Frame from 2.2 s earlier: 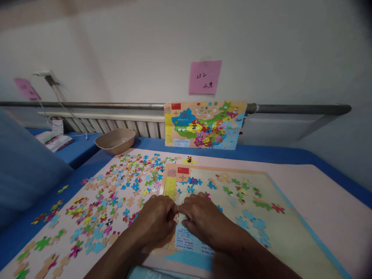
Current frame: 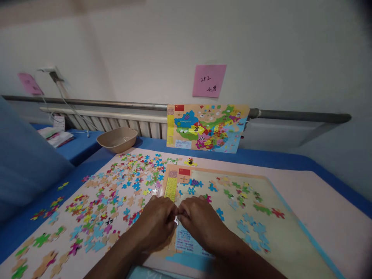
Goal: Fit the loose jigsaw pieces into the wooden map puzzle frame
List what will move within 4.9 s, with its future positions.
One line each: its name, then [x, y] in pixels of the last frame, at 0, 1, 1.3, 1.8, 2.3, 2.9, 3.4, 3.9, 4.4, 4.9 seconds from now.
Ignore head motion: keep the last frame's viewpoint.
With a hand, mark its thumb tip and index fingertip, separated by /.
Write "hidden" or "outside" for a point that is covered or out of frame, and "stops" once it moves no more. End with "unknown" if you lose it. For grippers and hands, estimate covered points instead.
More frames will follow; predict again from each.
small tan jigsaw piece: [177, 219] [176, 217] [176, 218] [175, 216] [175, 216] [175, 217] [175, 221] [175, 220] [174, 219] [176, 212]
left hand: [169, 222]/[172, 221] [168, 214]/[173, 216] [167, 213]/[171, 218] [165, 213]/[170, 220] [165, 212]/[169, 217] [166, 211]/[168, 218] [168, 222]/[169, 222] [166, 222]/[169, 223] [165, 221]/[168, 224] [166, 219]/[169, 223]
right hand: [181, 215]/[182, 220] [181, 215]/[181, 219] [181, 215]/[182, 219] [182, 216]/[182, 219] [182, 217]/[182, 219] [183, 215]/[181, 219] [182, 217]/[181, 219] [181, 215]/[181, 219] [178, 214]/[178, 218] [182, 201]/[181, 209]

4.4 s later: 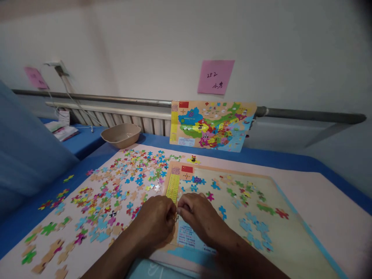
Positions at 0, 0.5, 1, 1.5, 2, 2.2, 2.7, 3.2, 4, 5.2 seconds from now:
small tan jigsaw piece: [177, 215] [179, 207] [176, 212] hidden hidden hidden hidden [175, 210] hidden hidden
left hand: [167, 216]/[170, 219] [168, 214]/[172, 219] [168, 212]/[170, 219] [168, 212]/[170, 217] [167, 213]/[171, 218] [167, 213]/[170, 217] [167, 212]/[171, 212] [171, 208]/[171, 212] [168, 211]/[174, 208] [170, 212]/[175, 206]
right hand: [180, 210]/[181, 213] [185, 198]/[184, 205] [182, 212]/[177, 217] [176, 214]/[180, 217] [175, 215]/[179, 219] [174, 215]/[178, 218] [174, 213]/[172, 215] [178, 207]/[181, 211] [177, 208]/[178, 211] [176, 210]/[177, 211]

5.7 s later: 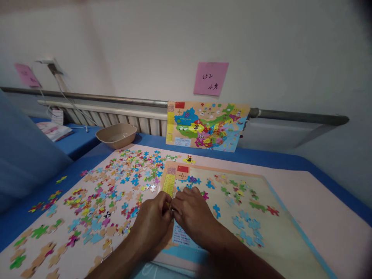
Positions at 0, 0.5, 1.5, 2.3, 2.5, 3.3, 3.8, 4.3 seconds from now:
left hand: [166, 212]/[171, 206] [162, 209]/[167, 209] [163, 208]/[163, 212] [164, 209]/[166, 211] [164, 209]/[166, 211] [165, 210]/[166, 210] [165, 209]/[166, 211] [167, 200]/[168, 198]
right hand: [171, 209]/[172, 210] [172, 210]/[174, 211] [170, 211]/[172, 213] [173, 215]/[177, 221] [173, 216]/[176, 221] [180, 216]/[175, 215] [183, 209]/[178, 206] [180, 205]/[176, 203]

